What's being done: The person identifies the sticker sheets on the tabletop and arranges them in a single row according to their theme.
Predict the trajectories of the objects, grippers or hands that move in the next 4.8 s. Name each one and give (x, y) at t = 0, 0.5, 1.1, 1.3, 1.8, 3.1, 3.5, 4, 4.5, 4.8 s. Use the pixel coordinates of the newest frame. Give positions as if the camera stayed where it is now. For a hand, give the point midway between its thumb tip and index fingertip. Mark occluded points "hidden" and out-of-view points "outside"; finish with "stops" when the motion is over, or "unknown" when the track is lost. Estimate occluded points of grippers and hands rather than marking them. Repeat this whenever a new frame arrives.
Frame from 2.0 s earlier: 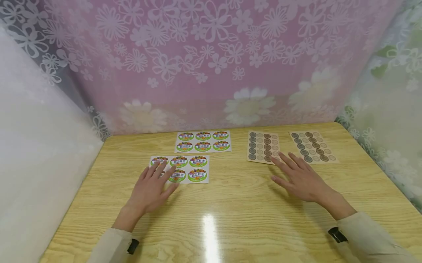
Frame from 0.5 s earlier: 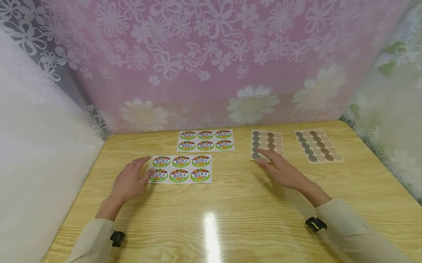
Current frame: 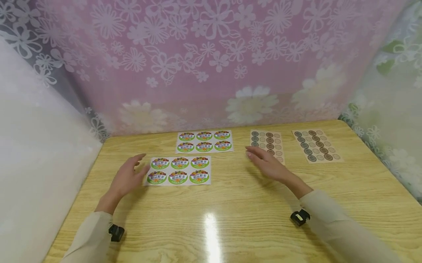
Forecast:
right hand: (251, 150) (235, 149) (223, 150) (218, 151) (213, 156) (211, 161) stops

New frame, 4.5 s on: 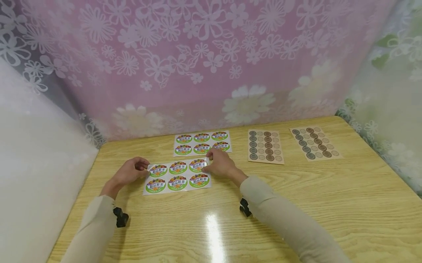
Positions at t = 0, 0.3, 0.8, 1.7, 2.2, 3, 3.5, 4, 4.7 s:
white sheet of colorful oval fruit stickers: (177, 176) (178, 176) (180, 180) (171, 188) (153, 197) (130, 206) stops
left hand: (154, 167) (155, 165) (156, 165) (145, 171) (127, 181) (107, 188) (106, 189) (105, 189) (108, 184)
right hand: (209, 163) (209, 162) (210, 163) (202, 167) (185, 177) (166, 185) (163, 185) (162, 187) (174, 181)

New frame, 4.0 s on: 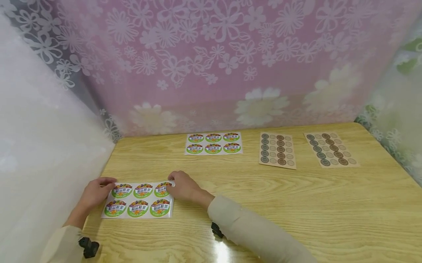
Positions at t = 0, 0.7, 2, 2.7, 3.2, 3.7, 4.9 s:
left hand: (121, 182) (123, 177) (174, 155) (185, 145) (188, 138) (192, 136) (193, 137)
right hand: (173, 183) (185, 178) (229, 150) (244, 139) (242, 134) stops

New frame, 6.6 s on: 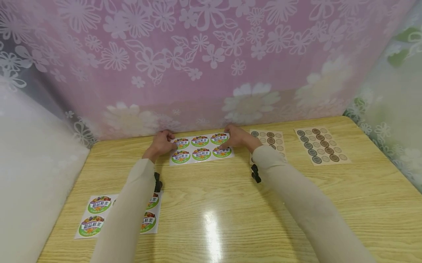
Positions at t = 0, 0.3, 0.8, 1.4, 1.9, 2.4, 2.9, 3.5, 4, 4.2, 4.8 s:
white sheet of colorful oval fruit stickers: (200, 148) (200, 148) (201, 149) (202, 150) (203, 154) (204, 161) (203, 173) (202, 191) (202, 199) (202, 200) (201, 203)
left hand: (180, 142) (179, 142) (180, 142) (180, 141) (184, 142) (180, 148) (178, 161) (176, 177) (176, 185) (176, 186) (175, 189)
right hand: (226, 139) (226, 139) (226, 141) (227, 137) (229, 137) (230, 142) (232, 154) (232, 173) (233, 180) stops

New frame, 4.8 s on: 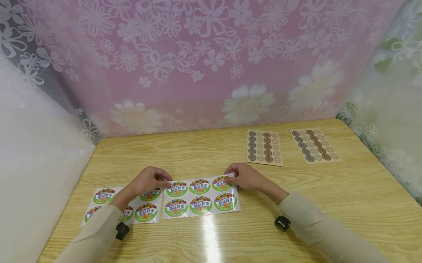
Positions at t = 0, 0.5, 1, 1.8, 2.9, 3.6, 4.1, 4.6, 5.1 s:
left hand: (176, 183) (176, 182) (176, 184) (176, 183) (177, 168) (202, 159) (219, 152) (235, 145) (244, 143)
right hand: (229, 178) (229, 179) (228, 178) (231, 178) (242, 165) (253, 153) (266, 145) (279, 139) (286, 138)

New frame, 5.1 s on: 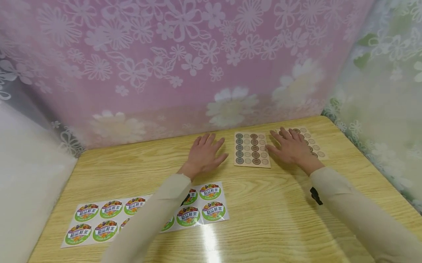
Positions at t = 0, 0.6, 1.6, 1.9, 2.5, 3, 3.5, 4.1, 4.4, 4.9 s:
brown sheet of round stickers: (252, 149) (252, 149) (251, 149) (251, 150) (253, 153) (255, 154) (255, 153) (254, 157) (256, 160) (256, 176)
left hand: (230, 146) (238, 138) (240, 135) (241, 137) (241, 139) (239, 138) (240, 138) (240, 139) (242, 140) (238, 155)
right hand: (272, 138) (269, 133) (263, 137) (264, 138) (264, 139) (263, 139) (263, 137) (267, 138) (268, 138) (265, 151)

